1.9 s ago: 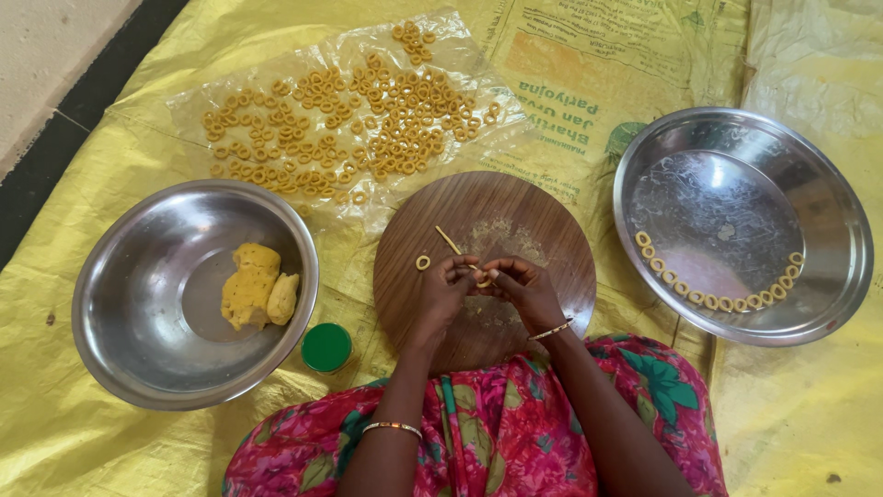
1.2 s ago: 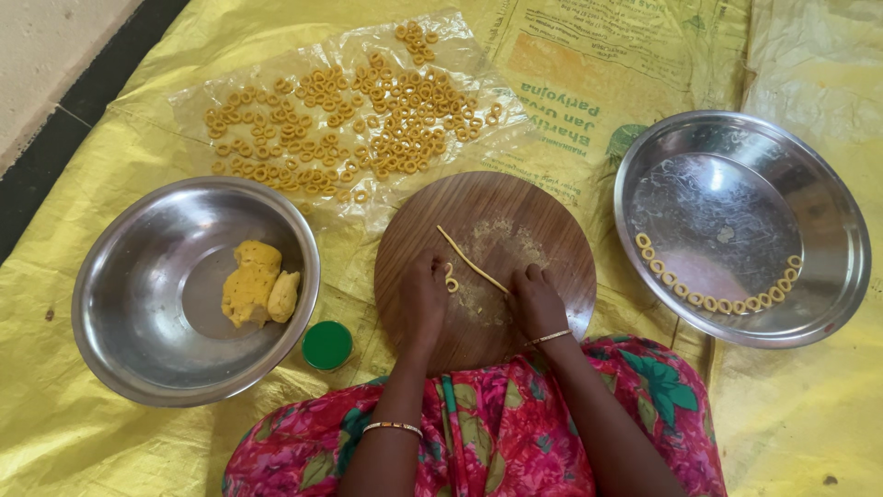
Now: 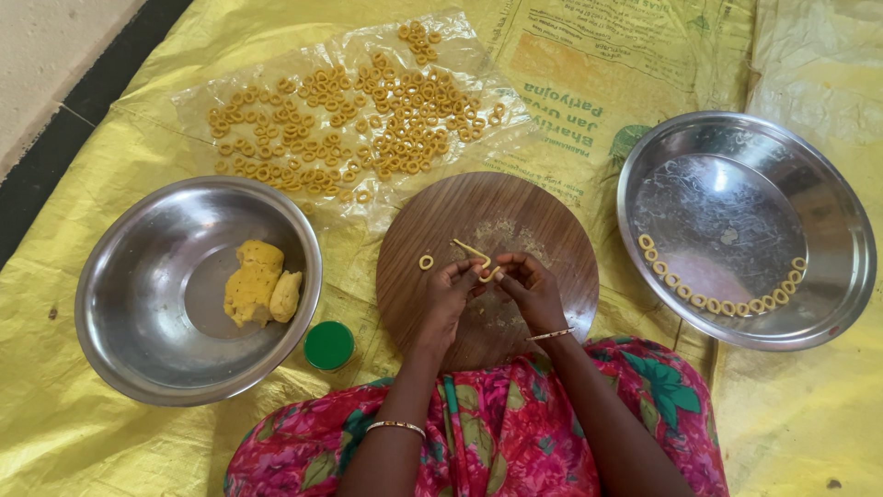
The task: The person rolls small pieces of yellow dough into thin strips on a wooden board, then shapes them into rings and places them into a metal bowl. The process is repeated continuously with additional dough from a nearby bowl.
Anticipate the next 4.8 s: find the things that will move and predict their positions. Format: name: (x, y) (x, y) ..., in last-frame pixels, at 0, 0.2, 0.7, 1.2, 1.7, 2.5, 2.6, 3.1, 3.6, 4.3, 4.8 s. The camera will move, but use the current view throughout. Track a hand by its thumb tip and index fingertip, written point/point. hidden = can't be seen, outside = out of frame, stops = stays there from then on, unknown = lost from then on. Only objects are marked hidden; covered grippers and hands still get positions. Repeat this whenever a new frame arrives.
thin yellow dough strip: (476, 253) (477, 254) (477, 256) (498, 271) (520, 273) (542, 264) stops
small yellow dough ring: hidden hidden hidden (486, 276) (462, 263) (479, 274) (480, 273) (489, 277) (488, 281) stops
left hand: (479, 266)/(485, 262) (478, 267)/(484, 263) (486, 271)/(486, 268) (487, 273)/(486, 268) (463, 260)/(463, 257) (477, 265)/(479, 261) (478, 265)/(479, 263) (485, 273)/(483, 270) (480, 268)/(479, 262) (479, 273)/(472, 262) (476, 267)/(472, 263)
right hand: (499, 275)/(499, 262) (498, 275)/(496, 267) (492, 279)/(493, 272) (494, 276)/(490, 260) (523, 262)/(525, 251) (493, 276)/(493, 265) (491, 278)/(493, 266) (500, 275)/(495, 268) (501, 275)/(495, 270) (507, 269)/(501, 261) (499, 285)/(496, 272)

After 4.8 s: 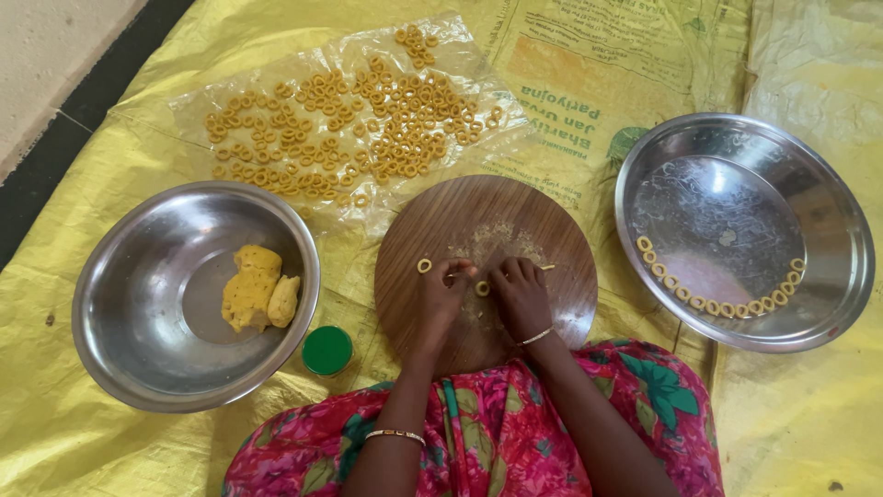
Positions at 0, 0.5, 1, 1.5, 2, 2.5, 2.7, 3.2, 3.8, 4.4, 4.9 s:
thin yellow dough strip: (544, 268) (464, 257) (484, 265) (494, 272) (495, 273) (497, 274) (502, 276) hidden hidden hidden hidden

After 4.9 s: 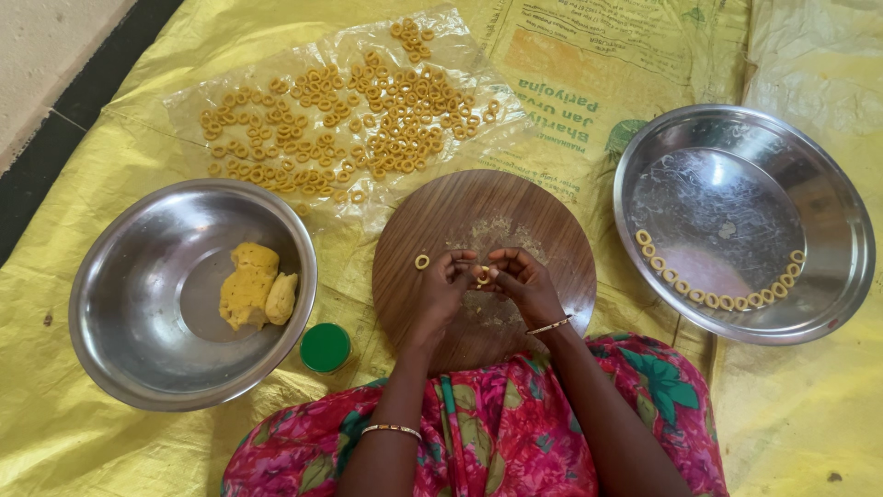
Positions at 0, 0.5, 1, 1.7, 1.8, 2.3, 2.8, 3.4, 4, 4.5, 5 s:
right hand: (493, 271)/(492, 259) (501, 272)/(497, 256) (505, 260)/(505, 252) (508, 261)/(507, 253) (509, 260)/(511, 252) (493, 274)/(490, 266) (497, 267)/(493, 260) stops

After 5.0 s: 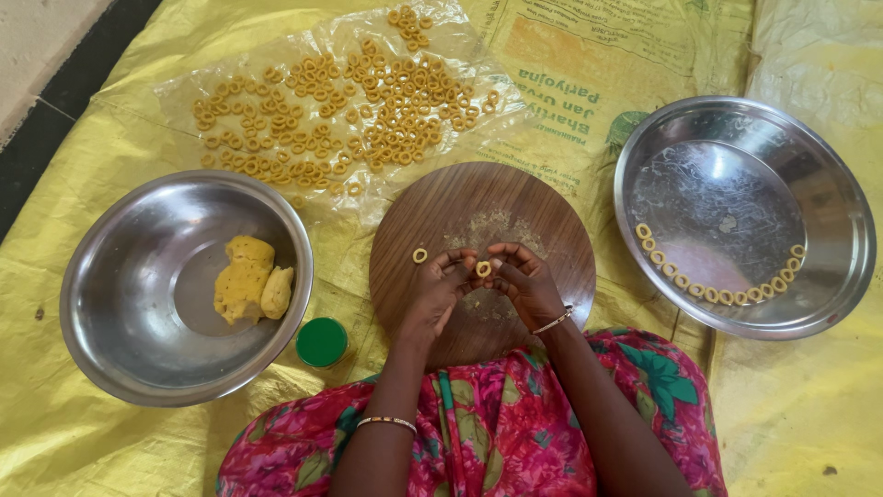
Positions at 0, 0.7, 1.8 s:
right hand: (495, 262)/(491, 251) (484, 267)/(482, 265) (516, 249)/(520, 237)

